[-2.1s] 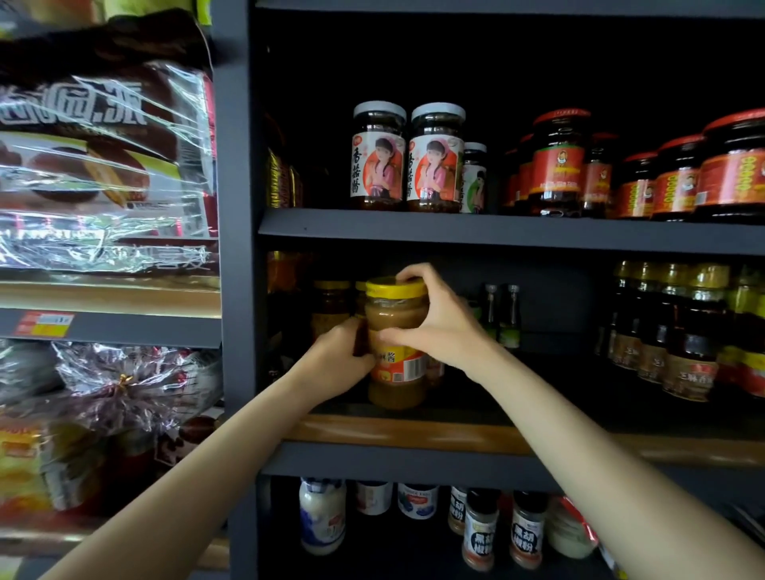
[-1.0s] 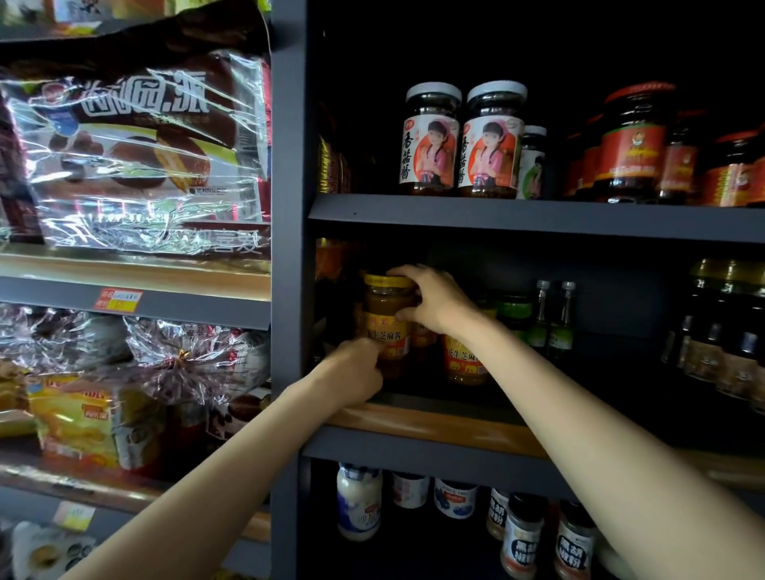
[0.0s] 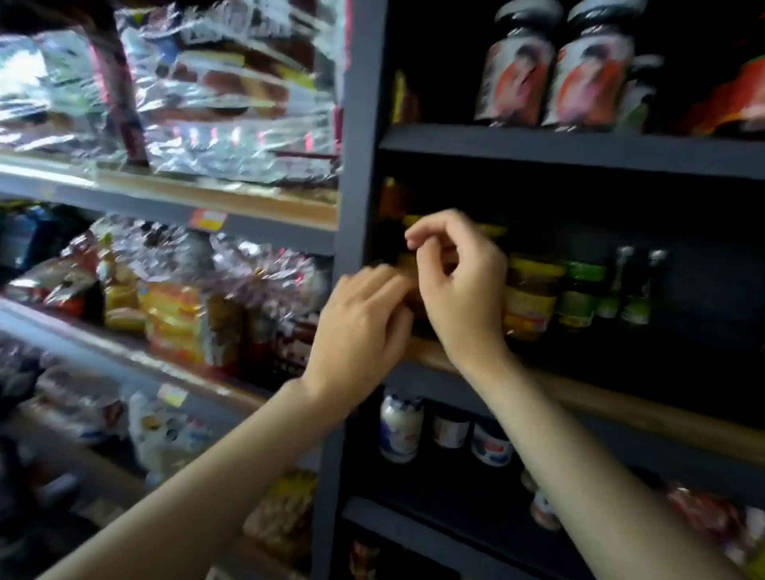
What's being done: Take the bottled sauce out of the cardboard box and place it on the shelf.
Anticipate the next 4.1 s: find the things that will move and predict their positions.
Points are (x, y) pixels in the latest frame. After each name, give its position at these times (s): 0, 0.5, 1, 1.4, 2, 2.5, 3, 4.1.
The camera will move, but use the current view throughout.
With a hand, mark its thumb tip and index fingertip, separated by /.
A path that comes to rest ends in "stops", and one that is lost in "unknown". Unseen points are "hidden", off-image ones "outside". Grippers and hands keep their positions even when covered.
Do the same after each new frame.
left hand: (398, 301)/(409, 295) outside unknown
right hand: (431, 235)/(409, 234) outside unknown

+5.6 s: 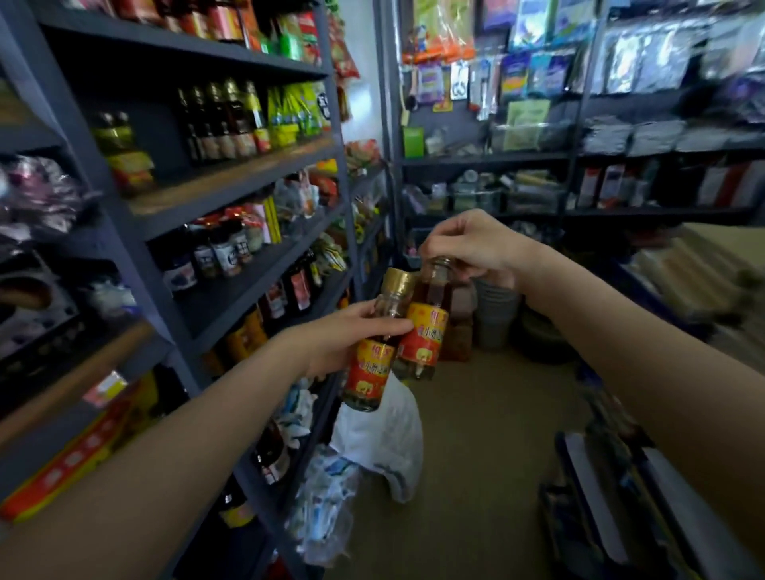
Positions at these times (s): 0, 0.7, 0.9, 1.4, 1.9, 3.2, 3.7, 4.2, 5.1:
small gold-capped sauce bottle: (378, 341) (297, 143) (275, 112) (280, 99) (288, 100) (297, 108) (300, 115) (299, 117) (295, 119)
small gold-capped sauce bottle: (427, 321) (306, 137) (289, 106) (267, 111) (281, 105) (282, 126) (270, 127) stops
left hand: (415, 329)/(423, 316) (309, 140)/(306, 135) (277, 111)/(273, 106) (265, 108)/(259, 98) (270, 111)/(253, 100) (282, 115)/(268, 103) (289, 121)/(275, 110) (288, 120)/(276, 114) (289, 137)/(281, 140)
right hand: (419, 252)/(428, 262) (300, 127)/(296, 129) (284, 101)/(283, 98) (267, 111)/(256, 92) (282, 107)/(270, 87) (284, 125)/(275, 117) (271, 127)/(265, 119) (282, 136)/(273, 131) (287, 130)/(282, 127)

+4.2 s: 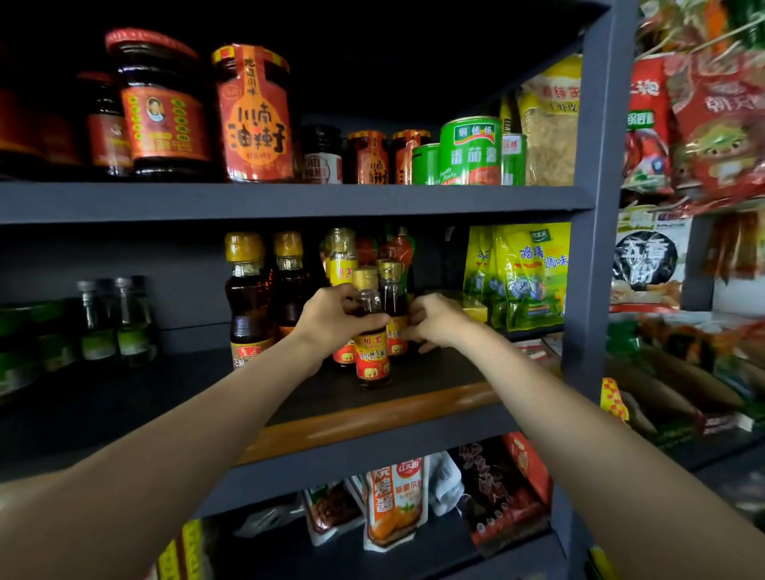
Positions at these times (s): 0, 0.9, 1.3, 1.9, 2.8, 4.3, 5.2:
small gold-capped sauce bottle: (371, 328) (400, 319) stops
left hand: (389, 316)/(377, 296) (407, 344)/(392, 343) (378, 335)/(383, 319) outside unknown
right hand: (398, 335)/(401, 317) (391, 332)/(398, 319) (394, 330)/(403, 319) outside unknown

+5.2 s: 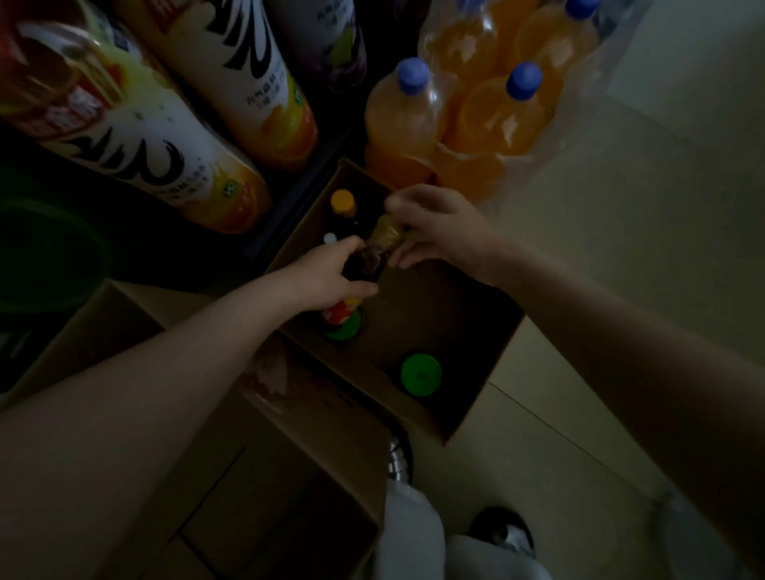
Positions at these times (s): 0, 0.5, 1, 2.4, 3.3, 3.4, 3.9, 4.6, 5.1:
small gold-capped sauce bottle: (362, 270) (336, 233) hidden hidden hidden hidden hidden hidden hidden
left hand: (382, 284)/(375, 248) (356, 237)/(342, 198) unknown
right hand: (386, 206)/(383, 202) (412, 263)/(396, 240) unknown

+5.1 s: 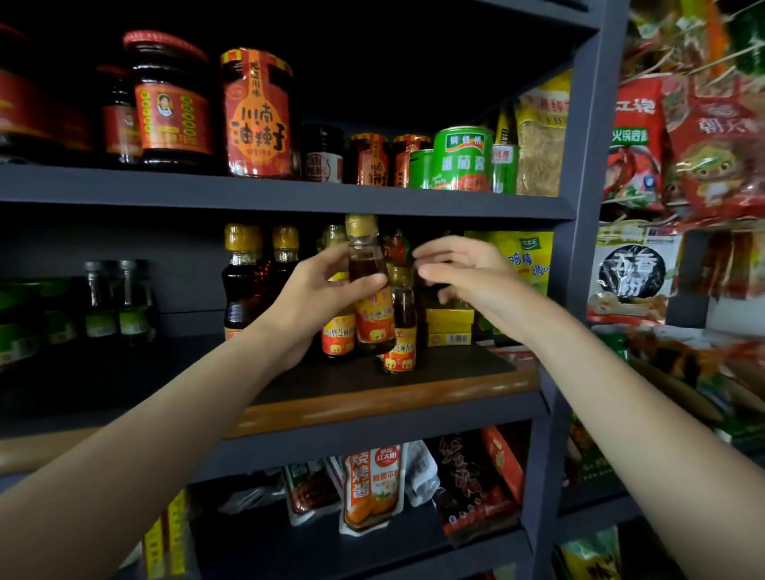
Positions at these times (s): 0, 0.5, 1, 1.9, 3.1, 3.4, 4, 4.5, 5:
small gold-capped sauce bottle: (369, 285) (451, 300) (434, 321) (415, 327) (382, 339) hidden hidden hidden hidden
small gold-capped sauce bottle: (400, 323) (400, 323) (400, 320) (396, 316) (361, 333) hidden hidden hidden hidden
left hand: (381, 278)/(381, 250) (389, 295)/(375, 286) (408, 353)/(389, 344) (397, 353)/(386, 342) (176, 313)/(174, 287) outside unknown
right hand: (415, 272)/(411, 254) (432, 313)/(443, 271) (417, 338)/(438, 279) (401, 350)/(415, 302) (206, 307)/(199, 288) outside unknown

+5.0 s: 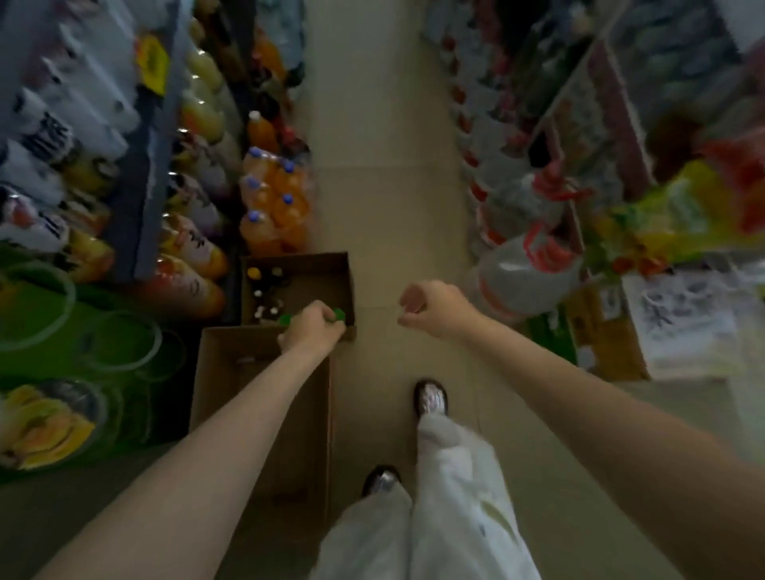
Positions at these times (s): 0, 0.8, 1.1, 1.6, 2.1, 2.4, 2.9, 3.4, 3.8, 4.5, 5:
small gold-capped sauce bottle: (277, 276) hidden hidden (248, 273) (242, 278) (244, 270) hidden hidden hidden hidden hidden
tall orange-capped sauce bottle: (255, 277) (255, 277) (255, 277) (255, 277) (263, 279) (271, 251) outside hidden hidden hidden hidden
left hand: (342, 322)/(336, 320) (266, 291)/(261, 280) (271, 291)/(265, 281) (260, 278)/(248, 271) (253, 279)/(239, 273) (261, 271)/(248, 269) outside unknown
right hand: (396, 318)/(399, 304) (285, 277)/(264, 271) (284, 276)/(281, 278) (255, 265)/(257, 266) (261, 284)/(256, 270) (251, 252)/(253, 237) unknown

